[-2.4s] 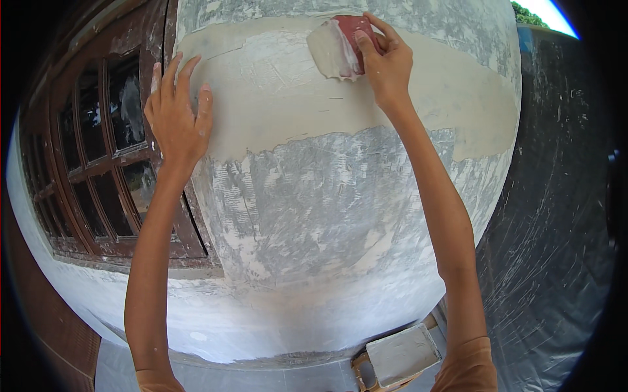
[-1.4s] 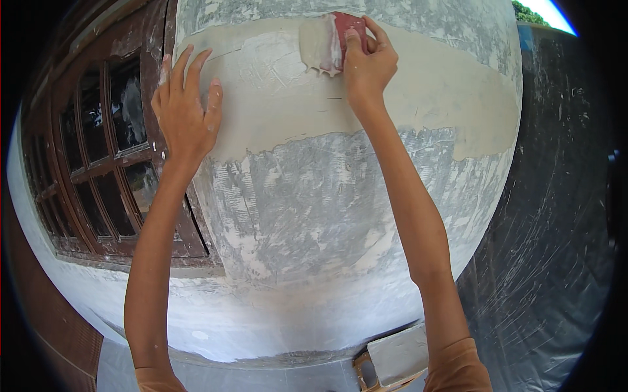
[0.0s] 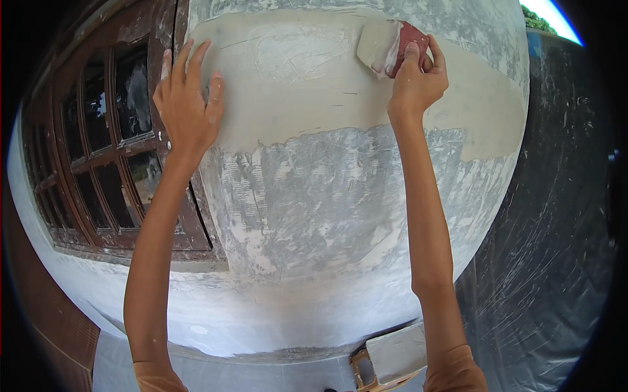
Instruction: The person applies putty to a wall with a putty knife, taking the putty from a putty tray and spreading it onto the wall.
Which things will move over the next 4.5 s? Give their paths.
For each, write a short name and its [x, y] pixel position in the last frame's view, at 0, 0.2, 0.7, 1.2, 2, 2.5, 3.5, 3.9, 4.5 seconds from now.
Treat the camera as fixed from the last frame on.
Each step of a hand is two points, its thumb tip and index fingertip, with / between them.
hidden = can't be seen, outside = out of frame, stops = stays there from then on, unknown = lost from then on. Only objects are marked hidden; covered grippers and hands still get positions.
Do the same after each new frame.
red putty knife: [392, 49] [295, 65] [298, 72] [295, 75] [411, 78] [402, 76] [380, 47] [312, 37] [390, 45]
left hand: [221, 75]/[212, 42] [232, 73]/[222, 41] [240, 77]/[229, 44] [233, 80]/[222, 47] [222, 75]/[212, 44] [228, 75]/[216, 44] [226, 73]/[216, 42] [230, 76]/[221, 46] [221, 77]/[212, 47]
right hand: [395, 42]/[407, 30] [321, 51]/[329, 33] [324, 61]/[331, 42] [321, 62]/[329, 42] [418, 71]/[429, 61] [415, 73]/[426, 63] [388, 41]/[399, 32] [330, 28]/[342, 15] [407, 41]/[420, 33]

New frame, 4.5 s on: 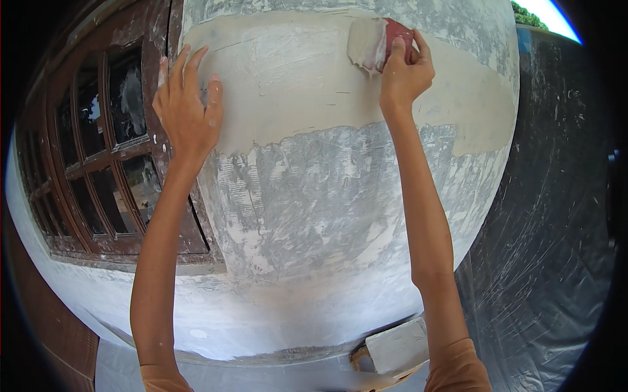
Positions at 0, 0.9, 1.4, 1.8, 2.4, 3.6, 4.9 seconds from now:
red putty knife: [381, 45] [409, 89] [437, 175] [440, 254] [412, 350] [390, 376] [400, 364]
left hand: [216, 79]/[207, 50] [238, 106]/[228, 75] [315, 167]/[305, 134] [374, 259]/[364, 238] [376, 363]/[367, 357] [377, 381]/[375, 381] [378, 381]/[373, 381]
right hand: [397, 42]/[410, 33] [425, 84]/[435, 74] [452, 170]/[455, 155] [450, 247]/[451, 235] [414, 348]/[411, 344] [395, 374]/[390, 373] [398, 361]/[393, 361]

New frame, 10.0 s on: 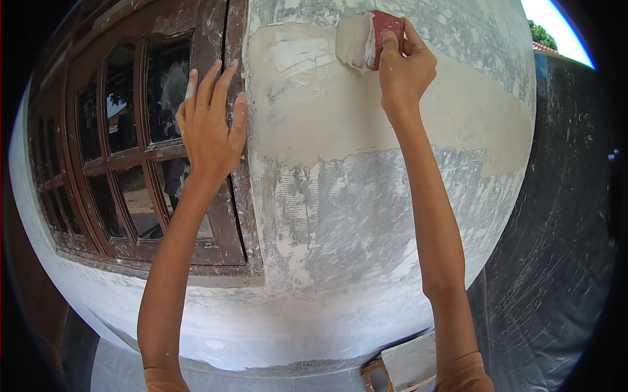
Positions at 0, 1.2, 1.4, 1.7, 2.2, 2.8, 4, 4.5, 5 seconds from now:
red putty knife: [370, 41] [389, 63] [321, 74] [327, 69] [310, 72] [397, 71] [311, 62] [335, 85] [349, 89]
right hand: [378, 29]/[393, 17] [396, 57]/[408, 41] [352, 66]/[361, 43] [353, 66]/[363, 44] [345, 62]/[356, 42] [415, 69]/[424, 59] [337, 53]/[346, 34] [360, 78]/[368, 61] [377, 84]/[384, 66]

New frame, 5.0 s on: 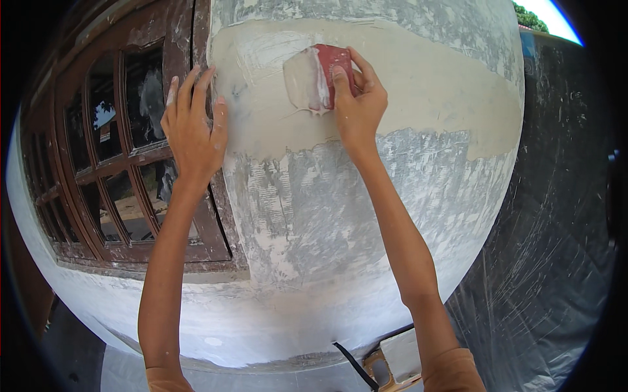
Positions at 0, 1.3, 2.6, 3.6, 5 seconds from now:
red putty knife: [319, 77] [294, 69] [473, 224] [412, 366] [404, 376]
left hand: [216, 100]/[207, 70] [254, 94]/[244, 62] [389, 236]/[380, 203] [389, 385]/[380, 383] [392, 385]/[393, 385]
right hand: [347, 70]/[355, 52] [310, 60]/[318, 41] [487, 218]/[490, 200] [415, 364]/[412, 359] [406, 372]/[402, 372]

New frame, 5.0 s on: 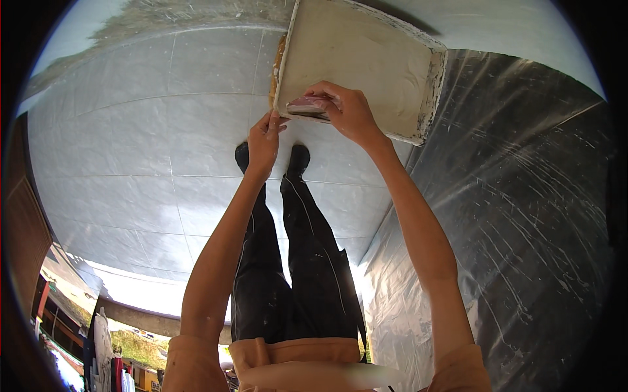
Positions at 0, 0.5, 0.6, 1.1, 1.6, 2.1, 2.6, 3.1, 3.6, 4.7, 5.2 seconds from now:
red putty knife: [308, 106] [337, 100] [343, 95] hidden hidden hidden hidden hidden hidden hidden hidden
left hand: [275, 109]/[284, 109] [275, 111]/[280, 108] [270, 111]/[270, 109] unknown
right hand: [318, 101]/[310, 93] [337, 90]/[329, 82] [348, 85]/[342, 74] unknown

